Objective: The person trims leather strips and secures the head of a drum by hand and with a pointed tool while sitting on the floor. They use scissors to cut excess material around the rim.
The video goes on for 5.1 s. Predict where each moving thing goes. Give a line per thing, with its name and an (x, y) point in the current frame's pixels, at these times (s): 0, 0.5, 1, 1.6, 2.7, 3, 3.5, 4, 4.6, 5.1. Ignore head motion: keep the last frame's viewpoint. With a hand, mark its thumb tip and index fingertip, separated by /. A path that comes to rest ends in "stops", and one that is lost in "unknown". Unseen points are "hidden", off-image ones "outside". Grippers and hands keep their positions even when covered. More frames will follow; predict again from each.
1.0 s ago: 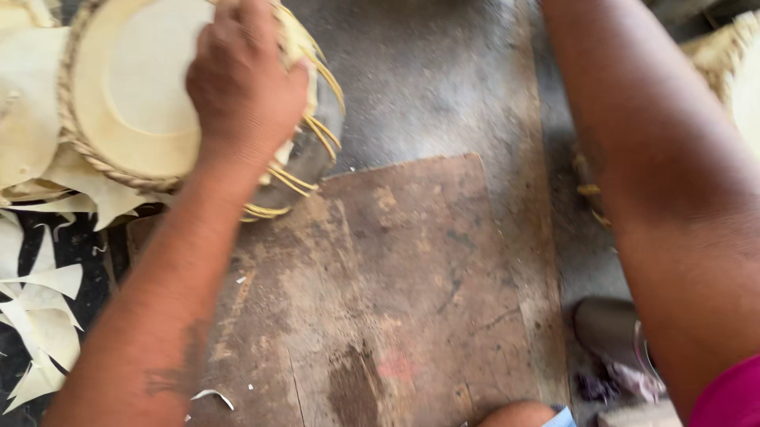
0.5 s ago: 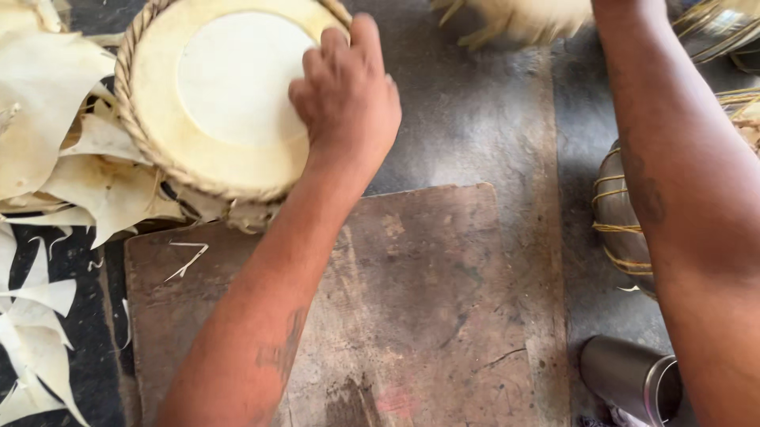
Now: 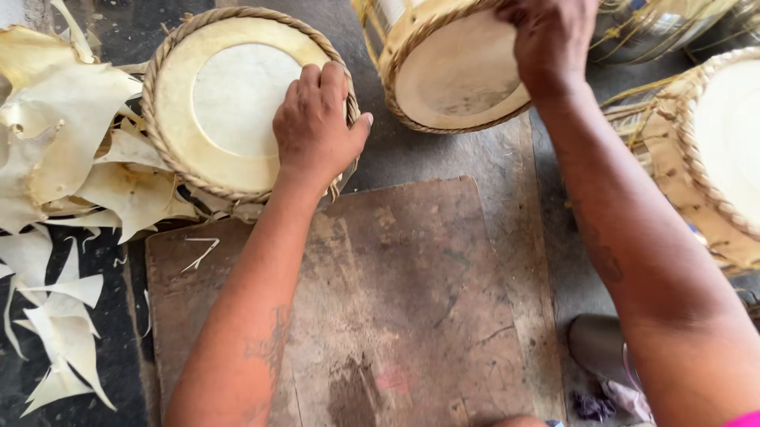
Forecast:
drum with cream head and dull grey body: (249, 113) (252, 122) (270, 198) stops
shiny metal drum with grey-stained head: (451, 57) (491, 197) (393, 405) outside (304, 420) outside outside outside outside outside
small dark purple rag: (590, 406) (590, 406) (590, 406) (590, 406) (590, 406) (590, 406) (616, 380) (653, 379) (710, 379) outside
left hand: (364, 114)/(339, 85) (336, 83)/(324, 96) (272, 382)/(312, 366) outside outside outside outside outside/(239, 420) outside/(250, 415) outside
right hand: (510, 6)/(493, 6) (555, 121)/(551, 114) (389, 348)/(388, 335) (579, 411)/(562, 398) outside outside (618, 368)/(631, 352) (615, 291)/(604, 277) (689, 347)/(690, 328) outside

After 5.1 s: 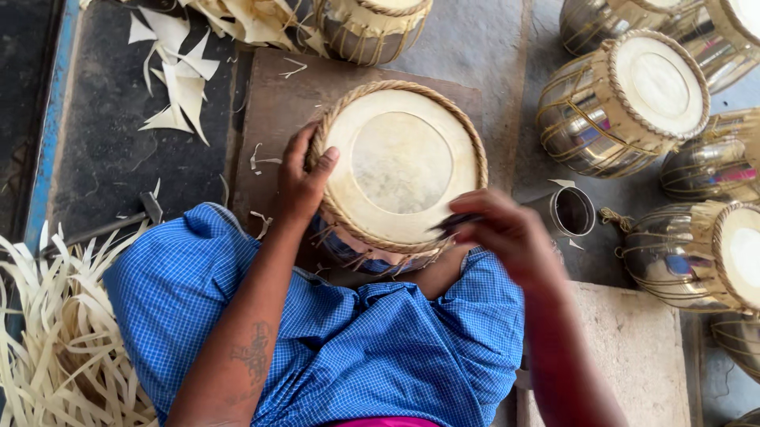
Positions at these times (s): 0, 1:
small dark purple rag: (454, 223) (401, 254)
right hand: (460, 229)/(453, 206) (425, 258)/(412, 245)

